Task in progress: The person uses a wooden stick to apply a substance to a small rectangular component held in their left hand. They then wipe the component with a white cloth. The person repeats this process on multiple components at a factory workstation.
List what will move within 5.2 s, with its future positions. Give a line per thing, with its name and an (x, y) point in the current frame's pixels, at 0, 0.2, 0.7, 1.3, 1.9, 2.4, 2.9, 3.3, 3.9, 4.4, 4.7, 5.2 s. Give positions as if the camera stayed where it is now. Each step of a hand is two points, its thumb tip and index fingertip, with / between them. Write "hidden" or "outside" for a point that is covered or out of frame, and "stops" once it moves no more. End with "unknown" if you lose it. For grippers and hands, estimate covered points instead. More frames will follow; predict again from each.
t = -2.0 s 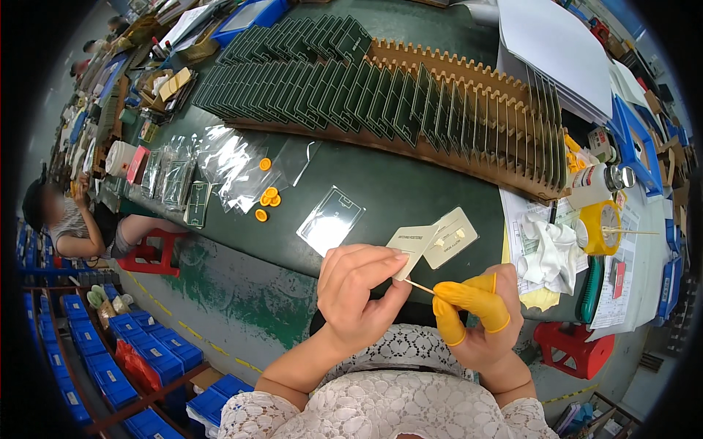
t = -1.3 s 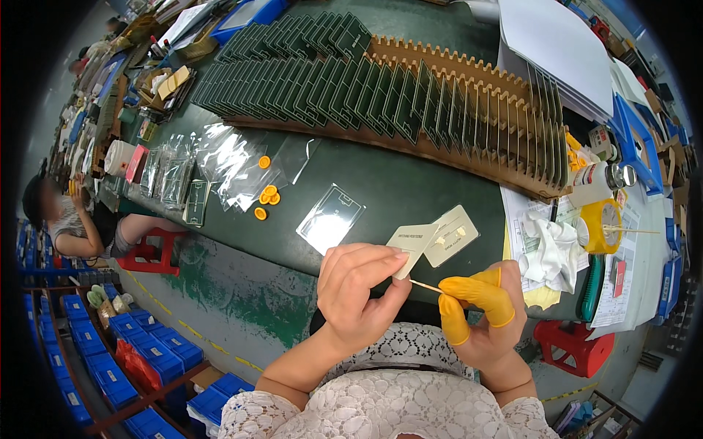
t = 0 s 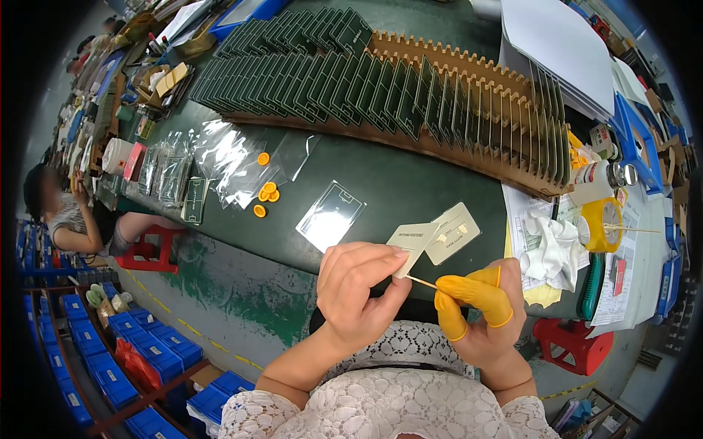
green and cream rectangular card: (405, 247) (405, 247) (405, 247) (404, 247) (373, 224) (378, 218) (402, 231) (406, 240) (407, 240) (408, 240) (410, 240) (400, 234)
thin wooden stick: (424, 282) (424, 281) (425, 279) (414, 285) (464, 241) (454, 245) (457, 264) (432, 276) (429, 272) (432, 270) (434, 270) (409, 269)
right hand: (433, 296)/(443, 279) (433, 295)/(443, 279) (436, 294)/(443, 279) (429, 298)/(437, 283) (474, 257)/(483, 245) (464, 258)/(471, 246) (463, 279)/(472, 264) (442, 290)/(454, 275) (440, 288)/(452, 270) unknown

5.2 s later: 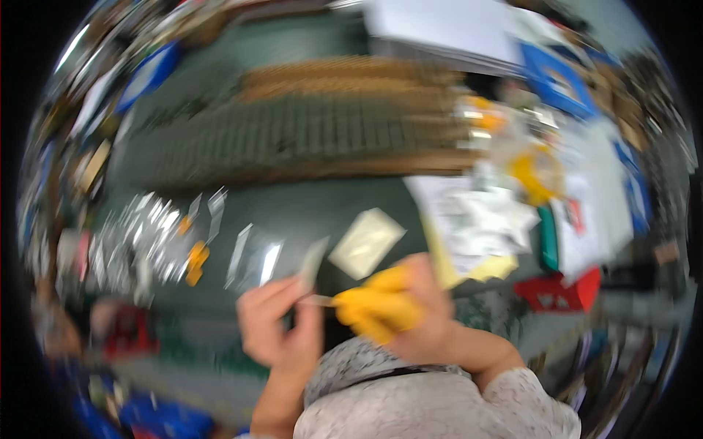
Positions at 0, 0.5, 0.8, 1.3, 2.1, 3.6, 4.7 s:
green and cream rectangular card: (311, 267) (270, 261) (269, 254) (270, 260) (318, 262) (319, 262) (325, 269)
thin wooden stick: (323, 300) (337, 275) (358, 253) (379, 239) (359, 295) (358, 284) (355, 272)
left hand: (298, 288)/(294, 288) (262, 262)/(245, 261) (263, 258)/(250, 238) (265, 268)/(258, 253) (314, 284)/(309, 277) (314, 284)/(308, 275) (318, 288)/(314, 278)
right hand: (350, 312)/(350, 298) (352, 288)/(366, 274) (371, 269)/(387, 253) (395, 259)/(413, 242) (377, 307)/(375, 293) (374, 298)/(372, 281) (373, 288)/(374, 270)

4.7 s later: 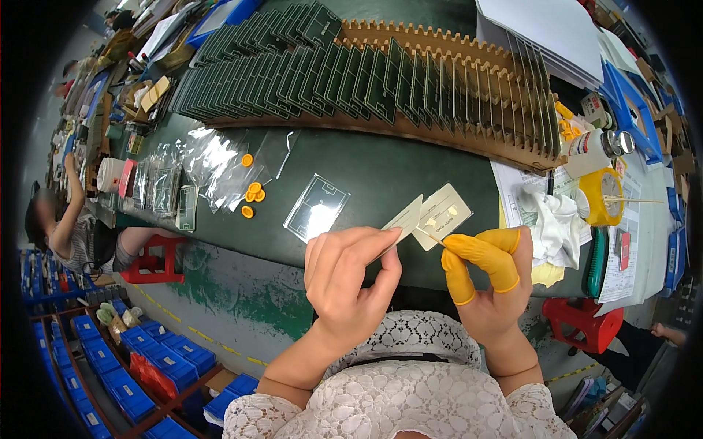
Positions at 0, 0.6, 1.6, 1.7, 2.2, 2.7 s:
green and cream rectangular card: (399, 226) (356, 202) (378, 181) (354, 188) (355, 229) (362, 225)
thin wooden stick: (431, 236) (425, 215) (498, 218) (495, 217) (443, 229) (441, 226)
left hand: (383, 245)/(389, 231) (342, 220)/(337, 204) (369, 178)/(359, 152) (344, 188)/(334, 160) (346, 235)/(330, 220) (354, 234)/(341, 220)
right hand: (441, 258)/(453, 238) (440, 243)/(462, 229) (493, 240)/(509, 235) (492, 243)/(508, 235) (456, 247)/(466, 236) (452, 245)/(459, 229)

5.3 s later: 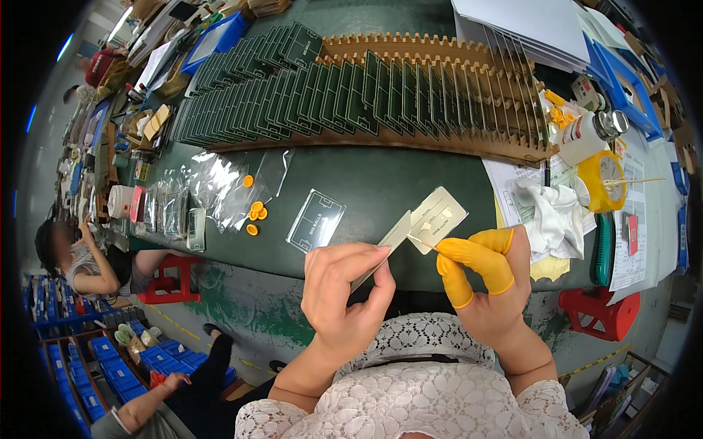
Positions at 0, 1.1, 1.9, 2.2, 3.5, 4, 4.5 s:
green and cream rectangular card: (386, 245) (384, 244) (341, 234) (356, 240) (382, 248) (382, 247) hidden
thin wooden stick: (424, 243) (418, 245) (438, 231) (441, 232) (421, 239) stops
left hand: (379, 263)/(381, 248) (373, 262)/(374, 251) (334, 241)/(310, 213) (352, 249)/(325, 224) (374, 265)/(374, 251) (376, 266)/(375, 250) unknown
right hand: (438, 262)/(448, 240) (432, 266)/(442, 248) (452, 247)/(455, 232) (456, 248)/(460, 234) (437, 262)/(445, 239) stops

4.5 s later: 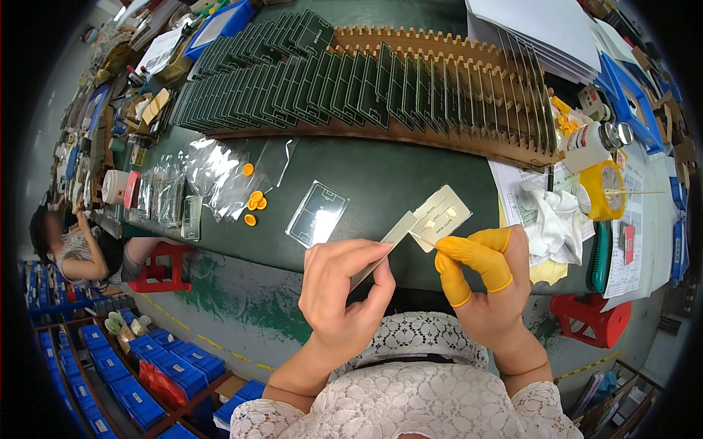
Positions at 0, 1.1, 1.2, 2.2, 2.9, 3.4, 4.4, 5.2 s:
green and cream rectangular card: hidden (389, 243) (388, 243) (363, 233) (363, 236) (382, 244) (384, 243) (374, 256)
thin wooden stick: (424, 239) (431, 232) (430, 234) (446, 234) (444, 228) (421, 246) (420, 238) (417, 251)
right hand: (439, 260)/(449, 239) (442, 256)/(453, 236) (442, 255)/(452, 236) (460, 249)/(465, 237) (459, 243)/(464, 232) (434, 263)/(445, 246) (433, 259)/(443, 239) (431, 268)/(441, 249)

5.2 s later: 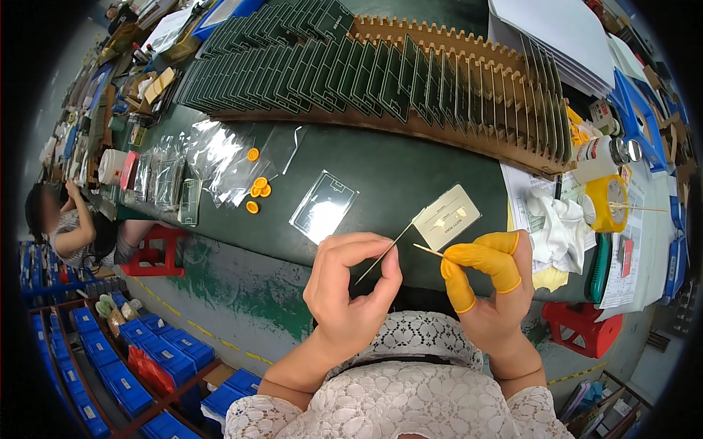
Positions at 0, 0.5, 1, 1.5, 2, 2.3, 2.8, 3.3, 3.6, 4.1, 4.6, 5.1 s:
green and cream rectangular card: (384, 252) (393, 246) (394, 245) (395, 243) (395, 243) (396, 243) (394, 244) (395, 242) (398, 234) (401, 240) stops
thin wooden stick: (429, 250) (424, 244) (426, 242) (422, 246) (424, 244) (423, 245) (432, 238) (484, 220) (480, 232) (436, 254) (434, 246) (435, 243)
right hand: (441, 268)/(455, 250) (438, 262)/(450, 246) (437, 261)/(452, 245) (435, 264)/(448, 246) (436, 261)/(450, 244) (436, 262)/(449, 246) (442, 255)/(456, 240) (488, 238)/(501, 231) (484, 248)/(498, 243) (444, 269)/(463, 258) (442, 262)/(462, 251) (443, 261)/(462, 248)

